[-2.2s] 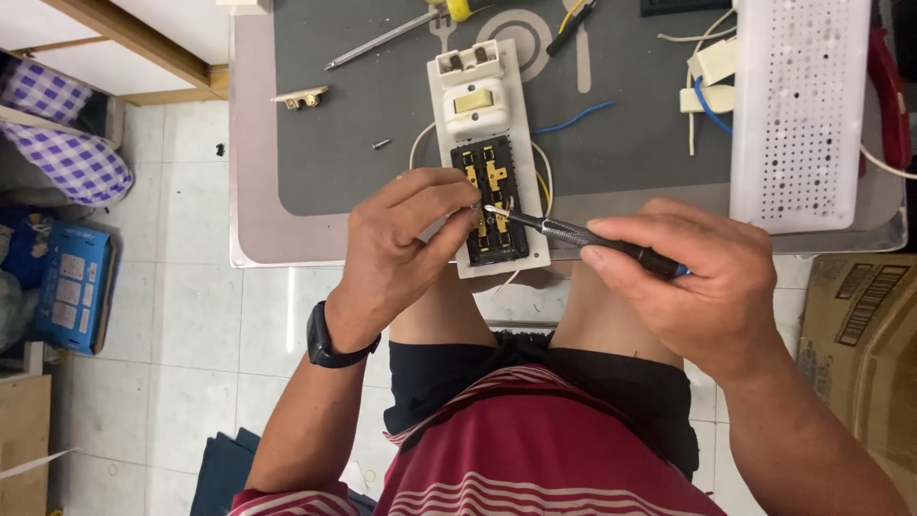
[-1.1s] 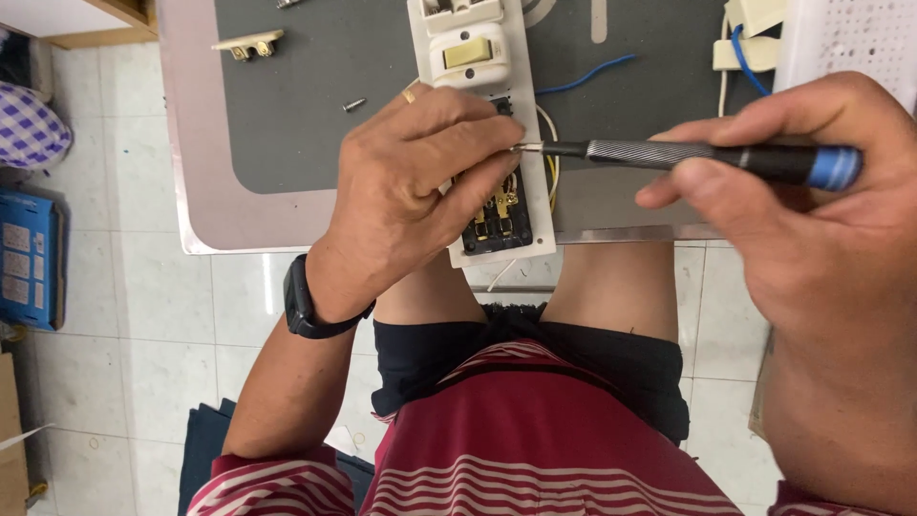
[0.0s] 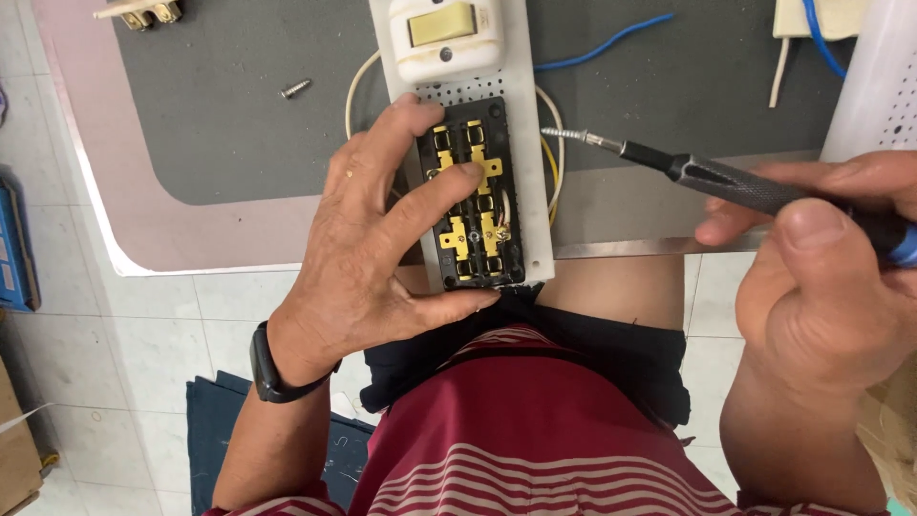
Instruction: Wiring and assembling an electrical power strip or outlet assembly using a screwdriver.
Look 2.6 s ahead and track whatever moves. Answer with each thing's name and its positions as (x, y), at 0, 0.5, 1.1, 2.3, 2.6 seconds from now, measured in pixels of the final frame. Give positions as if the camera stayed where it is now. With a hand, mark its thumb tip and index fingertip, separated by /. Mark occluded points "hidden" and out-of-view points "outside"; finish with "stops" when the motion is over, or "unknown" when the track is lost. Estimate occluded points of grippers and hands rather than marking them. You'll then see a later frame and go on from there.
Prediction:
black precision screwdriver with blue cap: (752, 191) (785, 200) (796, 208) (745, 313) (754, 323)
small silver screw: (563, 133) (602, 146) (606, 146) (538, 269) (538, 271)
left hand: (498, 300)/(476, 171) (474, 291)/(459, 167) (493, 276)/(456, 152) (490, 298)/(476, 190) (487, 302)/(475, 199)
right hand: (801, 211)/(821, 180) (863, 228)/(812, 200) (889, 239)/(907, 187) (776, 331)/(826, 259) (772, 352)/(838, 257)

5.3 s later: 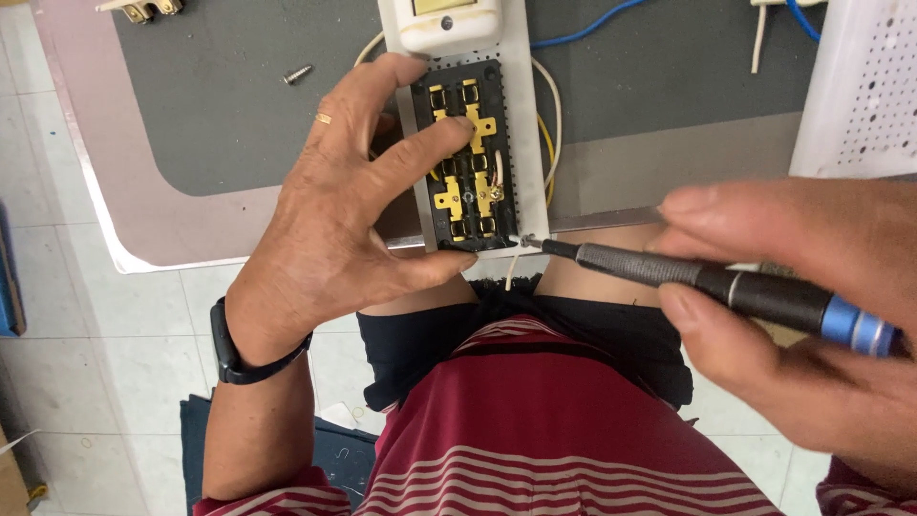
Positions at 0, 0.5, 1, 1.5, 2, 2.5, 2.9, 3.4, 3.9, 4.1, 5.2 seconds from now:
black precision screwdriver with blue cap: hidden hidden (548, 303) (576, 304) (566, 286) (557, 270) (550, 257) (526, 268) (525, 269) (537, 266) (802, 80)
small silver screw: hidden hidden (499, 242) (506, 240) (509, 237) (511, 234) (512, 232) (510, 236) (510, 236) (511, 234) (514, 227)
left hand: (476, 247)/(466, 130) (479, 250)/(463, 130) (472, 261)/(458, 133) (469, 258)/(460, 133) (472, 249)/(464, 124) (470, 250)/(469, 123) (468, 253)/(467, 126) (469, 258)/(466, 130) (474, 258)/(461, 134) (472, 257)/(460, 133) (460, 266)/(422, 132)

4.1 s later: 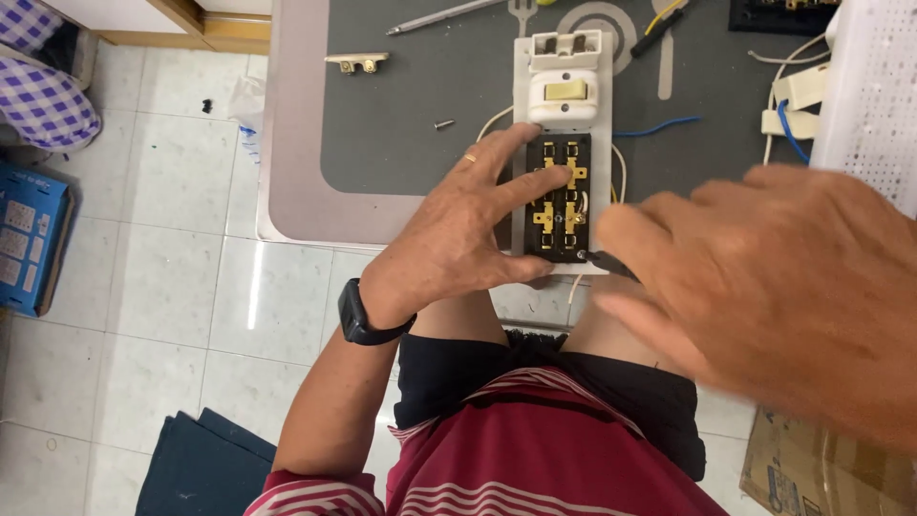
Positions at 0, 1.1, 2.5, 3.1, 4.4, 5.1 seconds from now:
black precision screwdriver with blue cap: (613, 264) (800, 169) (638, 176) (654, 139) (699, 121) (621, 115)
small silver screw: (444, 125) (444, 125) hidden (547, 128) (538, 131) (538, 131)
left hand: (547, 269)/(566, 171) (557, 256)/(555, 158) (472, 111)/(466, 122) (539, 125)/(552, 124) (525, 144)/(537, 117) (526, 153)/(527, 118)
right hand: (603, 294)/(682, 268) (747, 217)/(768, 148) (622, 180)/(641, 126) (659, 149)/(651, 138) (677, 102)/(691, 113) (609, 99)/(628, 123)

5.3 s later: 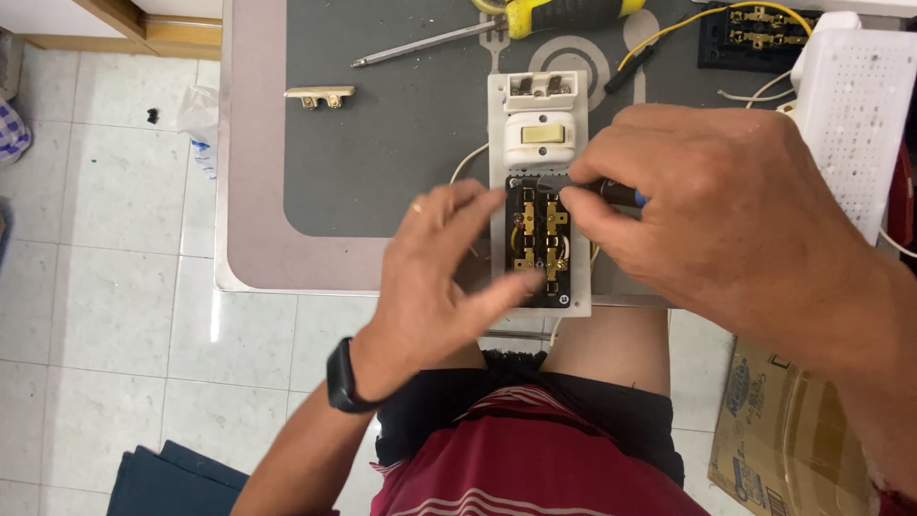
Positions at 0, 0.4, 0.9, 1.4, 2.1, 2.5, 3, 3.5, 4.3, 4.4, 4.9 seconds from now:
black precision screwdriver with blue cap: (602, 189) (548, 163) (535, 171) (522, 180) hidden hidden hidden hidden hidden hidden hidden
left hand: (537, 278)/(504, 193) (559, 308)/(542, 246) (560, 303)/(536, 247) (561, 306)/(535, 249) (560, 302)/(531, 251) (558, 305)/(533, 245) stops
right hand: (586, 165)/(617, 202) (535, 153)/(587, 187) (481, 139)/(484, 105) (522, 161)/(469, 105) (584, 160)/(566, 192) (568, 161)/(533, 184) (577, 164)/(542, 184) (575, 175)/(533, 181) (577, 146)/(549, 167) (573, 149)/(537, 159) (564, 166)/(533, 182)

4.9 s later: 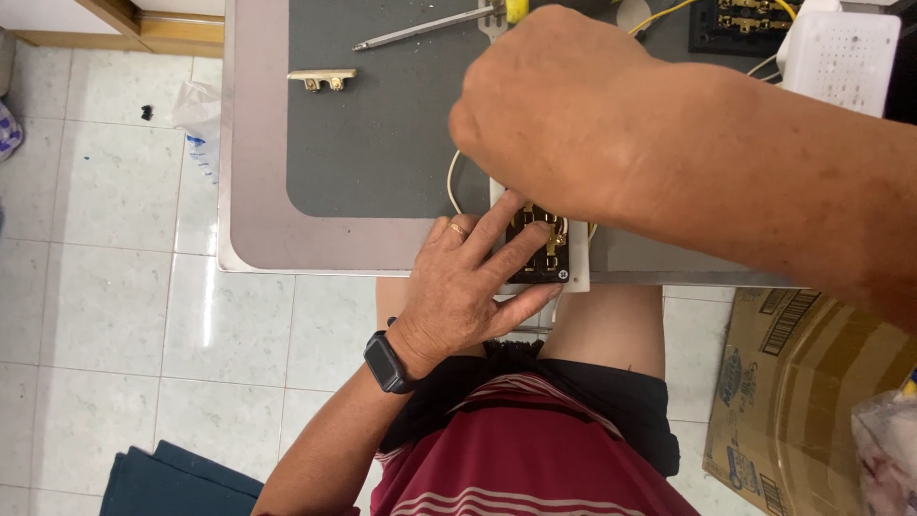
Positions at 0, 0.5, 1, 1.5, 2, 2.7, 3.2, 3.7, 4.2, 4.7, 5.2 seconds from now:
black precision screwdriver with blue cap: hidden hidden hidden hidden hidden hidden hidden hidden hidden (694, 268) (712, 169)
left hand: (559, 283)/(543, 229) (560, 282)/(544, 231) (562, 286)/(547, 234) (564, 285)/(552, 231) (559, 285)/(545, 234) (559, 288)/(546, 235) (561, 287)/(549, 235) (557, 295)/(545, 232) (564, 286)/(548, 232) (554, 293)/(547, 236) (325, 104)/(324, 66)
right hand: (571, 143)/(540, 161) (570, 147)/(548, 171) (561, 133)/(544, 156) (712, 217)/(743, 260) (684, 271)/(668, 305) (669, 278)/(652, 318) (653, 280)/(652, 315) (621, 302)/(605, 337) (653, 292)/(621, 325) (685, 293)/(722, 304) (698, 183)/(687, 209)

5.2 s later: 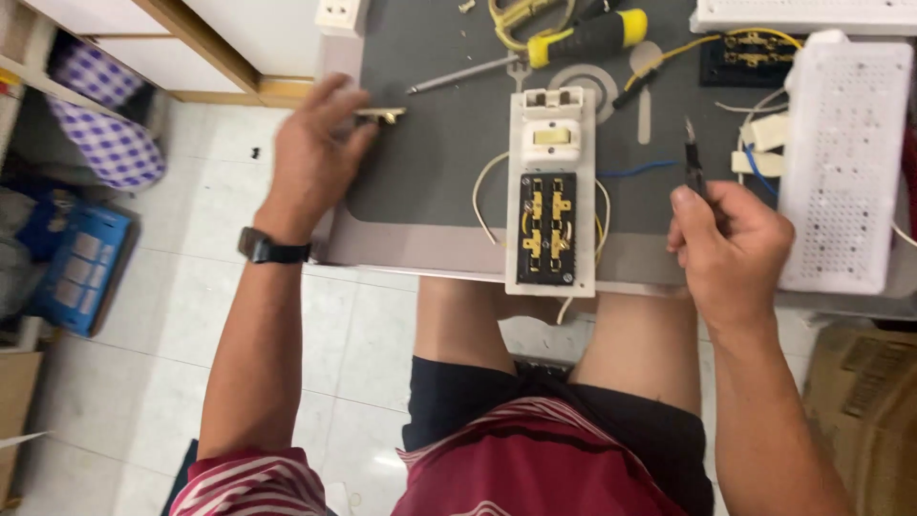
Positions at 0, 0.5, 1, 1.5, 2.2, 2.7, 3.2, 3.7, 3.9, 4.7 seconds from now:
black precision screwdriver with blue cap: (696, 179) (685, 200) (701, 198) (701, 195) (691, 203) (633, 161) (606, 163) (603, 163) (606, 164) (647, 148)
cream fuse cover with brass clips: (377, 113) (424, 126) (568, 91) (564, 89) (565, 95) (554, 97) (567, 93) (564, 94) (567, 95) (554, 105)
left hand: (368, 129)/(368, 100) (424, 135)/(427, 125) (566, 108)/(575, 83) (561, 106)/(569, 84) (556, 108)/(566, 91) (552, 115)/(560, 68) (567, 107)/(577, 86) (563, 105)/(572, 84) (563, 102)/(575, 84) (357, 12)/outside
right hand: (683, 192)/(676, 217) (674, 207)/(667, 218) (689, 203)/(679, 219) (694, 205)/(681, 218) (681, 216)/(675, 218) (606, 172)/(629, 136) (599, 163)/(611, 158) (597, 166)/(608, 158) (596, 167)/(608, 160) (626, 163)/(627, 157)

